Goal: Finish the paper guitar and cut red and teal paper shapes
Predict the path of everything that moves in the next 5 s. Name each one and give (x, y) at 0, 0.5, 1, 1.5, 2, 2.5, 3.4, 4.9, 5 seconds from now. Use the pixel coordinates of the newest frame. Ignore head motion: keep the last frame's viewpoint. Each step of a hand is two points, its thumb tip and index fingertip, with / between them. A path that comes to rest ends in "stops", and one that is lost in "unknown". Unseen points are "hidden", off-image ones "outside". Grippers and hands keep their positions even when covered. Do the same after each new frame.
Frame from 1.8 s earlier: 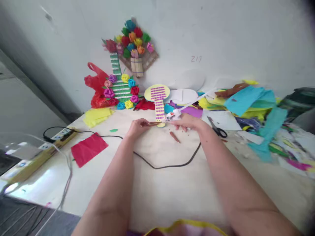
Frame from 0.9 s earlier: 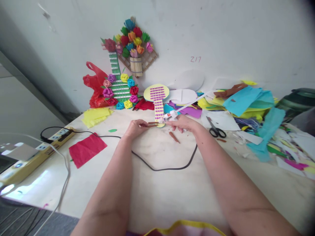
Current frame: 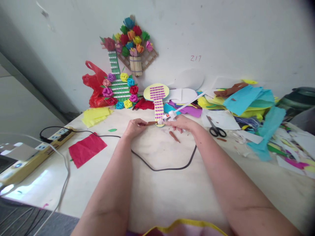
white hot glue gun: (171, 115) (172, 116) (172, 115) (173, 114) (176, 113) (177, 112) (173, 112) (171, 113) (171, 113)
right hand: (164, 124)/(170, 125) (164, 124)/(171, 125) (165, 124)/(173, 124) (166, 123)/(175, 124) (169, 120)/(177, 124) (169, 120)/(174, 121) (165, 118)/(166, 119) stops

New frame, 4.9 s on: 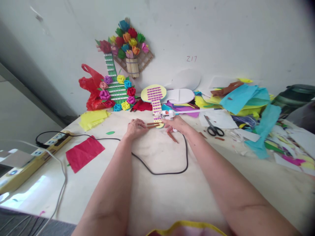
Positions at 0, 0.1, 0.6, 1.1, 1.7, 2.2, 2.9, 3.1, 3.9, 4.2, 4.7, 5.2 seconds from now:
white hot glue gun: (169, 114) (169, 114) (170, 113) (165, 116) (164, 116) (164, 116) (164, 117) (164, 117) (164, 116) (164, 116) (174, 111) (177, 113)
left hand: (147, 129)/(146, 128) (146, 129)/(145, 128) (146, 128)/(145, 128) (146, 128)/(146, 128) (146, 128)/(146, 128) (144, 125)/(144, 127) (147, 126)/(145, 127) (147, 126)/(145, 127) (146, 125)/(147, 124) (146, 125)/(146, 123) (144, 125)/(144, 121) (142, 126)/(144, 120)
right hand: (161, 120)/(163, 120) (161, 120)/(162, 120) (161, 118)/(163, 119) (158, 121)/(157, 119) (157, 121)/(157, 120) (157, 121)/(157, 120) (156, 122)/(157, 120) (156, 122)/(157, 121) (157, 121)/(157, 121) (157, 122)/(157, 121) (167, 117)/(169, 119) (171, 123)/(175, 123)

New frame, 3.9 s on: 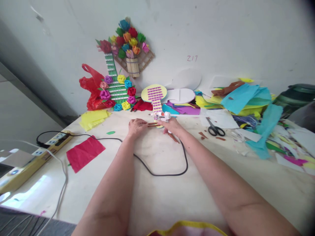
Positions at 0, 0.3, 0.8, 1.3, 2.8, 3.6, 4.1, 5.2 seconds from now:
white hot glue gun: (164, 116) (165, 116) (175, 111) (177, 113) (185, 112) (187, 129) stops
brown paper strip: (174, 138) (174, 138) (174, 138) (174, 138) (172, 135) (177, 119) (181, 128) (173, 121)
left hand: (147, 124)/(147, 124) (147, 125)/(147, 123) (144, 125)/(144, 121) (143, 125)/(144, 120) (166, 138)/(169, 137) (175, 125)/(171, 124) (184, 130)/(182, 129) (176, 125)/(172, 125)
right hand: (157, 121)/(158, 121) (157, 122)/(158, 121) (168, 117)/(169, 119) (172, 122)/(176, 123) (184, 119)/(185, 116) (182, 114)/(182, 121) (183, 123)/(185, 124) unknown

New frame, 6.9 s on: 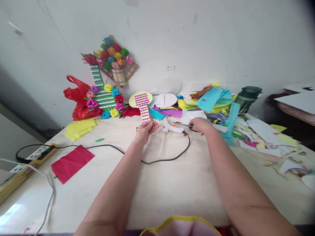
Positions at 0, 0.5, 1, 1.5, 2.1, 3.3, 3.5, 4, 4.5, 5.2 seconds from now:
black-handled scissors: (189, 125) (182, 120) (162, 125) (160, 126) (161, 126) (160, 125) (160, 125) (188, 121) (189, 126) (189, 126)
brown paper strip: (152, 125) (152, 123) (153, 123) (153, 123) (154, 122) (154, 123) (154, 122) (152, 121) (147, 118) (148, 125)
left hand: (154, 122)/(155, 123) (154, 122)/(153, 123) (154, 121)/(153, 121) (155, 121)/(152, 120) (156, 122)/(154, 121) (156, 122)/(155, 121) (155, 122)/(154, 121) (153, 122)/(151, 121) (146, 117)/(144, 117) (134, 124)/(135, 121)
right hand: (194, 129)/(189, 126) (176, 119)/(177, 121) (157, 130)/(161, 128) (157, 130)/(160, 129) (157, 129)/(159, 129) (157, 129)/(159, 130) (157, 127)/(160, 128) (188, 125)/(190, 123) (158, 117)/(158, 116) (151, 124)/(153, 125)

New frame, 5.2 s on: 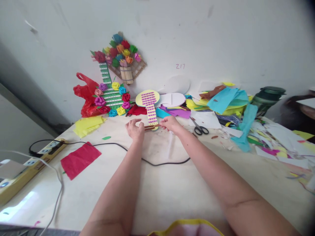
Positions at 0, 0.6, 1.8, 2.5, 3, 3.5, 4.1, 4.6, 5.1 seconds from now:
white hot glue gun: (172, 133) (172, 133) (172, 133) (172, 133) (172, 133) (172, 133) (172, 133) (172, 133) (176, 126)
left hand: (141, 123)/(141, 120) (147, 127)/(147, 123) (154, 128)/(152, 122) (154, 128)/(152, 122) (154, 129)/(153, 123) (154, 131)/(160, 127) (155, 133)/(160, 130) (155, 133)/(161, 130) (157, 129)/(159, 128)
right hand: (158, 124)/(160, 125) (161, 125)/(160, 126) (163, 122)/(161, 124) (162, 125)/(163, 124) (161, 126)/(160, 127) (161, 124)/(160, 126) (177, 121)/(177, 119) (185, 129)/(182, 127) (182, 131)/(181, 128)

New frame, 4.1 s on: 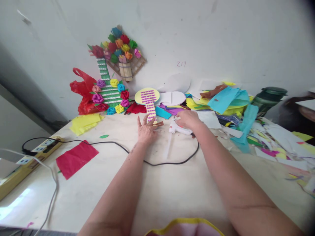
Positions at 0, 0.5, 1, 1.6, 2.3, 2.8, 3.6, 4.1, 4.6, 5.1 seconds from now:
white hot glue gun: (176, 128) (176, 128) (177, 126) (182, 109) (178, 114) (167, 118) (167, 119) (169, 118) (177, 113) (177, 127)
brown paper strip: (158, 125) (159, 124) (158, 123) (157, 121) (156, 123) (152, 119) (151, 119) (152, 119) (153, 119) (155, 122)
left hand: (154, 132)/(159, 129) (154, 132)/(160, 129) (156, 128)/(158, 127) (154, 125)/(156, 125) (147, 121)/(147, 120) (148, 121)/(148, 121) (149, 122)/(148, 122) (148, 122)/(148, 122) (149, 122)/(149, 122) (152, 125)/(152, 125)
right hand: (177, 121)/(177, 118) (185, 129)/(182, 126) (182, 130)/(181, 127) (177, 119)/(178, 118) (171, 122)/(176, 126) (162, 125)/(169, 129) (163, 126)/(170, 128) (164, 126)/(171, 128) (176, 120)/(178, 119) (184, 132)/(181, 126)

